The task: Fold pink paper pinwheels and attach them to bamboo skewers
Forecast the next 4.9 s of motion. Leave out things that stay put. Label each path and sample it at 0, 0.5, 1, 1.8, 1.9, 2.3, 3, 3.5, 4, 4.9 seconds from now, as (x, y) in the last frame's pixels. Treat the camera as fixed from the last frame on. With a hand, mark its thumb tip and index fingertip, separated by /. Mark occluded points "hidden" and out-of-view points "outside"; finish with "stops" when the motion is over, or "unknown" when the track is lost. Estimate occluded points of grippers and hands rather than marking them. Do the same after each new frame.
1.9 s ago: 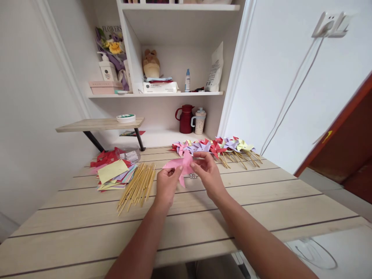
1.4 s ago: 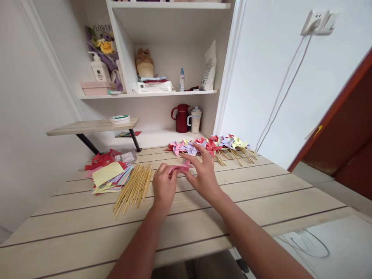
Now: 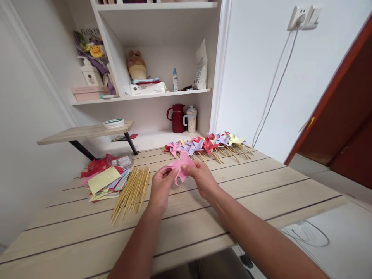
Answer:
pink paper pinwheel: (181, 165) (179, 167) (168, 166) (174, 169) (175, 168) (173, 167) (173, 167) (173, 168) (175, 169) (173, 165)
left hand: (179, 169)/(177, 167) (178, 169)/(176, 167) (167, 167)/(166, 168) (177, 169)/(176, 169) (177, 170)/(176, 169) (174, 169)/(173, 170) (175, 169)/(173, 170) (176, 169)/(174, 172) (176, 170)/(174, 173) (174, 168)/(174, 170)
right hand: (182, 166)/(182, 169) (181, 167)/(183, 167) (177, 173)/(177, 167) (175, 173)/(177, 175) (176, 172)/(178, 175) (175, 175)/(175, 169) (176, 172)/(178, 175) (174, 174)/(175, 177) (186, 163)/(184, 160) (175, 172)/(176, 170)

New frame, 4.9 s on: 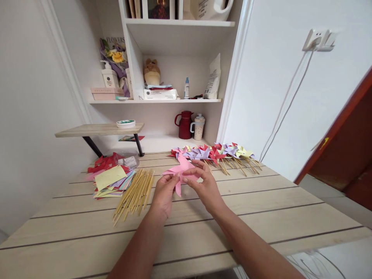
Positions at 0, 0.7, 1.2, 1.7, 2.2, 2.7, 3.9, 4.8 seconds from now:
pink paper pinwheel: (181, 170) (184, 171) (185, 172) (189, 175) (189, 178) (192, 175) (191, 175) (189, 178)
left hand: (182, 173)/(182, 175) (185, 174)/(184, 174) (186, 174)/(187, 174) (181, 177)/(184, 179) (184, 173)/(179, 163) (192, 177)/(188, 169) (194, 178)/(189, 170) (189, 176)/(186, 176)
right hand: (183, 178)/(184, 176) (188, 175)/(191, 180) (188, 175)/(192, 182) (191, 174)/(190, 161) (190, 175)/(190, 175) (191, 176)/(192, 174) (191, 176)/(193, 175) (187, 178)/(188, 176)

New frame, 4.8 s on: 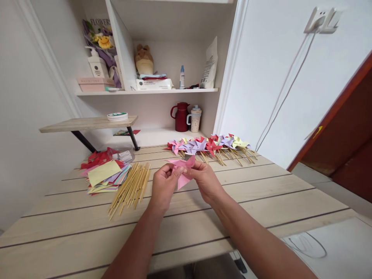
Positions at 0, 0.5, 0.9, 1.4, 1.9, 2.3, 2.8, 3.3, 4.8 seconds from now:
pink paper pinwheel: (184, 170) (177, 168) (172, 167) (174, 165) (177, 169) (177, 171) stops
left hand: (184, 168)/(181, 168) (179, 165)/(176, 169) (173, 163)/(172, 165) (180, 165)/(178, 172) (180, 165)/(179, 172) (181, 167)/(181, 171) stops
right hand: (182, 170)/(183, 168) (183, 167)/(184, 163) (176, 182)/(177, 166) (176, 177)/(176, 177) (175, 179)/(173, 176) (176, 177)/(173, 175) (175, 180)/(172, 176) (176, 182)/(171, 177) (175, 184)/(171, 166)

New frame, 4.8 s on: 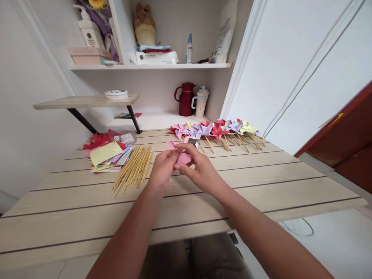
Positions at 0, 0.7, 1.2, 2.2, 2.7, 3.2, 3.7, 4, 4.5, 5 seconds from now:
right hand: (177, 166)/(174, 148) (176, 165)/(175, 144) (198, 143)/(196, 132) (198, 142)/(196, 140) (205, 139)/(193, 148) (195, 146)/(187, 156) (176, 164)/(173, 164) (181, 156)/(178, 161) (181, 157)/(179, 159) (183, 153)/(181, 158)

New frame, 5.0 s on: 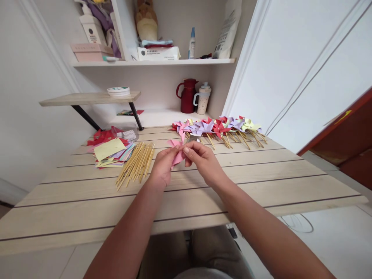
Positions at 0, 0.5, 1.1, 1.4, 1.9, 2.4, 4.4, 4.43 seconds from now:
pink paper pinwheel: (178, 152) (174, 154) (173, 153) (176, 154) (180, 155) (172, 154) (188, 177) (188, 176)
left hand: (183, 146)/(183, 151) (176, 148)/(176, 151) (173, 146)/(174, 149) (179, 150)/(178, 157) (180, 151)/(178, 159) (172, 146)/(173, 150) (187, 169)/(186, 169) (187, 169)/(186, 169)
right hand: (184, 149)/(182, 154) (192, 141)/(189, 145) (187, 149)/(189, 146) (185, 148)/(184, 149) (183, 155)/(188, 150) (184, 156)/(186, 148) (177, 159)/(175, 158) (177, 157)/(175, 156)

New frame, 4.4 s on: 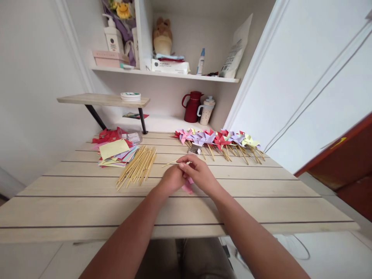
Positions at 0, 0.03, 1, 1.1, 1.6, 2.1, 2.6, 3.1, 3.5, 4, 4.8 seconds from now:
pink paper pinwheel: (188, 184) (188, 184) (177, 156) (179, 156) (177, 156) (173, 157) (177, 160) (180, 160) stops
left hand: (187, 176)/(187, 176) (187, 176)/(187, 176) (180, 152)/(179, 154) (181, 154)/(180, 155) (179, 154)/(177, 155) (176, 153)/(173, 154) (182, 157)/(180, 158) (183, 158)/(181, 160) stops
right hand: (180, 165)/(178, 164) (180, 164)/(178, 162) (192, 155)/(192, 153) (192, 154)/(191, 153) (189, 157)/(192, 157) (184, 162)/(184, 158) (181, 165)/(178, 161) (182, 162)/(185, 165) (182, 161)/(187, 165) (184, 161)/(188, 165) (187, 155)/(188, 150)

